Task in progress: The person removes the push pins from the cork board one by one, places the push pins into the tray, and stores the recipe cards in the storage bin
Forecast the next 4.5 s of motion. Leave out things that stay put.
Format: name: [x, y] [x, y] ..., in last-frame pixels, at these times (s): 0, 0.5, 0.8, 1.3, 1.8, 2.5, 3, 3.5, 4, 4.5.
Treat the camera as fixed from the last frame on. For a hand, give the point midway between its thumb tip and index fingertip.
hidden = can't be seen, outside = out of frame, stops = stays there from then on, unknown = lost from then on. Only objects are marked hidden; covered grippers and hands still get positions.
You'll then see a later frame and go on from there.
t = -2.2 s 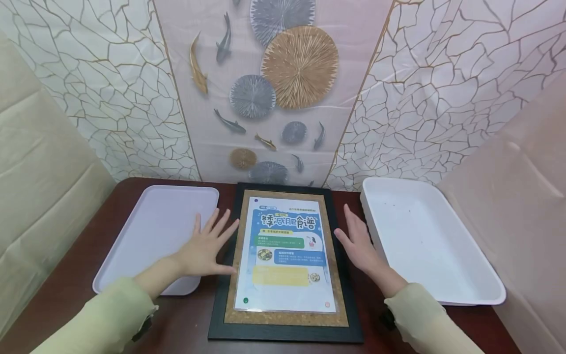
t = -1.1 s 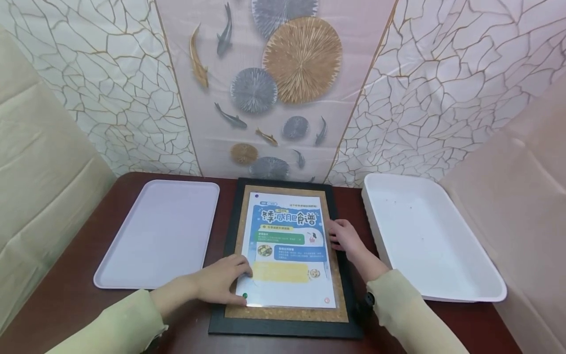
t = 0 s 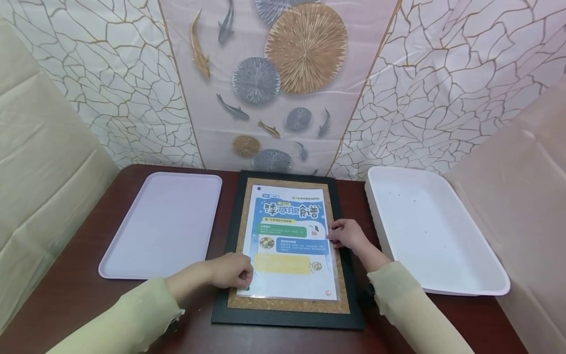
green push pin: hidden hidden hidden hidden [209, 201] [201, 197] [202, 197] [200, 198] stops
left hand: [253, 283] [252, 286] [249, 291] [237, 237] [213, 201] [205, 197] [205, 198] [206, 195] [218, 180] [255, 184]

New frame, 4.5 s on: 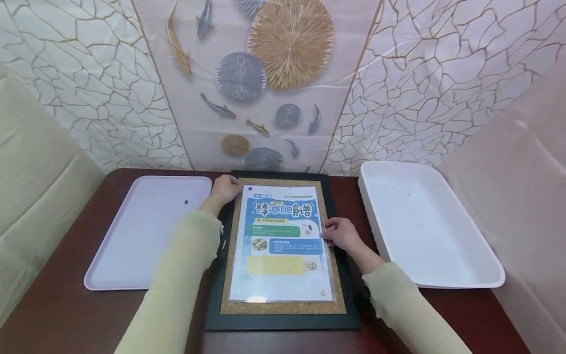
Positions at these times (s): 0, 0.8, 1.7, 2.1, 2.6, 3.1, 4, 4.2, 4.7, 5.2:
left hand: [246, 184] [254, 189] [260, 197] [260, 202] [254, 207] [233, 209] [191, 219] stops

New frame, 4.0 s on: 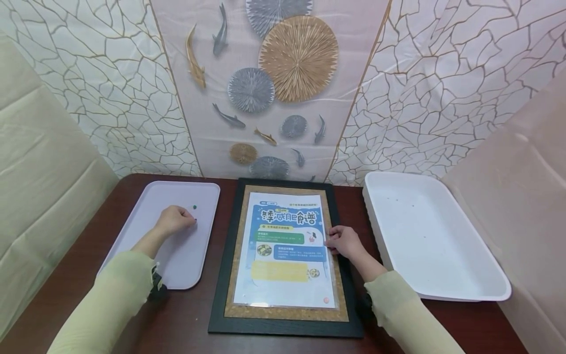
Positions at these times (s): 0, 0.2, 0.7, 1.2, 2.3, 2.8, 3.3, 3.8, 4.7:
pink push pin: [325, 301] [325, 301] [325, 301] [325, 301] [325, 301] [325, 301] hidden hidden [295, 263]
left hand: [199, 223] [196, 224] [197, 223] [197, 220] [311, 267] [328, 292] [330, 298] [328, 303] [302, 264]

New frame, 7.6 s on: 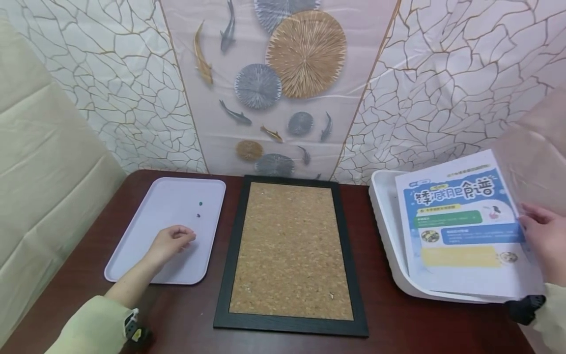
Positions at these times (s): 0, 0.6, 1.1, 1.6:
colorful recipe cards: [465, 228] [446, 232] [432, 235] [432, 235]

